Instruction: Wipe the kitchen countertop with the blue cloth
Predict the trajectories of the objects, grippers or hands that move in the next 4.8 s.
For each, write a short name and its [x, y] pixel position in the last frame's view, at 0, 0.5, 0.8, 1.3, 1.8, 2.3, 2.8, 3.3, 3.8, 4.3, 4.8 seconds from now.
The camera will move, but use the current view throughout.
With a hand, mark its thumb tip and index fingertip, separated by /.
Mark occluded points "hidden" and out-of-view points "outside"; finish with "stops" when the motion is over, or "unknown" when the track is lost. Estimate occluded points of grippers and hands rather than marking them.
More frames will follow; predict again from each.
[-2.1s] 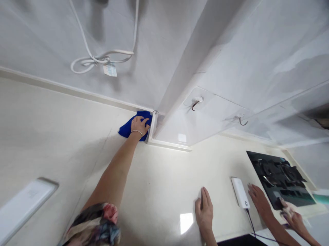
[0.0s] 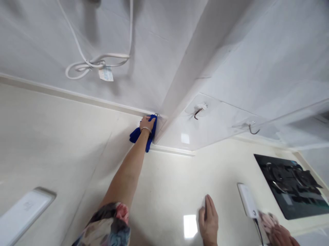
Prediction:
blue cloth: [145, 133] [142, 137] [138, 150] [143, 141] [145, 132] [140, 149] [140, 158] [143, 144] [137, 144] [130, 145] [138, 131]
left hand: [154, 119]/[150, 118] [151, 125]/[150, 125] [149, 137]/[147, 136] [152, 128]/[149, 127] [153, 118]/[151, 119] [150, 136]/[149, 136] [149, 141]/[147, 141] [152, 129]/[149, 129] unknown

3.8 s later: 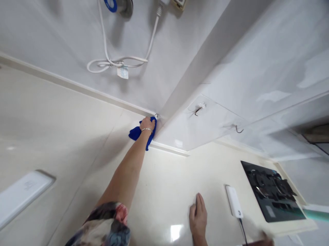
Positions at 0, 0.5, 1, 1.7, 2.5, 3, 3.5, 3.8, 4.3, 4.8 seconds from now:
blue cloth: [137, 140] [131, 139] [138, 128] [134, 140] [132, 149] [136, 143] [143, 138] [145, 132] [138, 138] [139, 129]

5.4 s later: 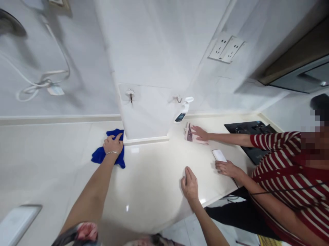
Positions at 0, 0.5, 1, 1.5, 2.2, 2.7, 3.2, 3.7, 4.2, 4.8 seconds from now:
blue cloth: [110, 150] [126, 171] [168, 177] [142, 162] [136, 162] [169, 168] [142, 160] [170, 161] [175, 183] [162, 192]
left hand: [120, 141]/[120, 134] [138, 161]/[138, 152] [179, 176]/[182, 166] [150, 155]/[152, 147] [147, 157]/[149, 149] [180, 173]/[184, 166] [152, 155]/[156, 148] [180, 164]/[183, 157] [179, 180]/[184, 173] [123, 158]/[116, 151]
right hand: [185, 178]/[185, 168] [184, 178]/[185, 168] [184, 178]/[186, 168] [185, 178]/[186, 168] [185, 178]/[185, 168] [185, 178]/[186, 168] [185, 177]/[186, 169] [188, 177]/[188, 167] [195, 178]/[196, 169] [162, 187]/[163, 178]

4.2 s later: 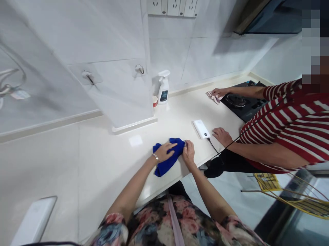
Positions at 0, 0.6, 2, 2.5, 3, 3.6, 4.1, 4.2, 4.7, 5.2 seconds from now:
blue cloth: [169, 155] [158, 165] [166, 129] [147, 151] [156, 135] [161, 125] [155, 131] [151, 132] [132, 136] [154, 128]
left hand: [171, 152]/[175, 145] [116, 147]/[108, 143] stops
right hand: [186, 147]/[186, 139] [157, 161]/[157, 154] [165, 126]/[167, 124] [143, 153]/[145, 146] [160, 124]/[163, 127] [152, 122]/[153, 116] [142, 131]/[141, 123] unknown

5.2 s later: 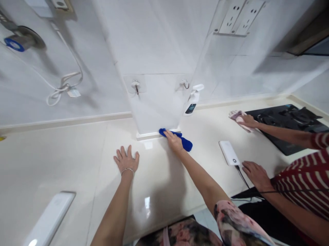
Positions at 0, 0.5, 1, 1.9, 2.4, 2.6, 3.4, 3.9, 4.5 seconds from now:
blue cloth: [177, 139] [193, 144] [190, 139] [186, 132] [187, 132] [190, 134] [189, 136] [189, 135] [189, 139]
right hand: [170, 139]/[164, 132] [191, 136]/[191, 132] [181, 133]/[178, 126] [178, 119]/[174, 117] [181, 124]/[176, 119] [184, 130]/[178, 124] [183, 126]/[176, 121] [183, 128]/[177, 121] [181, 137]/[180, 129]

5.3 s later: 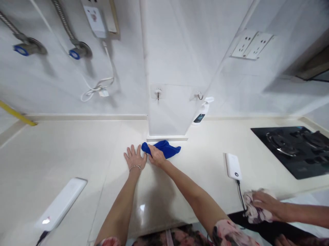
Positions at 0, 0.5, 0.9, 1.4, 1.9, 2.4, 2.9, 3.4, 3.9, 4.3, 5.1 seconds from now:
blue cloth: [162, 149] [160, 148] [155, 166] [134, 178] [128, 161] [124, 158] [130, 134] [130, 136] [128, 160] [131, 150] [135, 132]
left hand: [144, 153]/[138, 145] [155, 150]/[159, 145] [151, 166]/[154, 161] [123, 167]/[120, 165] [131, 157]/[126, 151] [133, 151]/[126, 148] [142, 134]/[138, 126] [143, 138]/[143, 131] [140, 158]/[139, 150] [143, 143]/[140, 136] [144, 125]/[144, 122]
right hand: [147, 152]/[148, 149] [164, 143]/[167, 142] [165, 157]/[169, 152] [155, 156]/[161, 158] [175, 163]/[175, 157] [183, 169]/[182, 160] stops

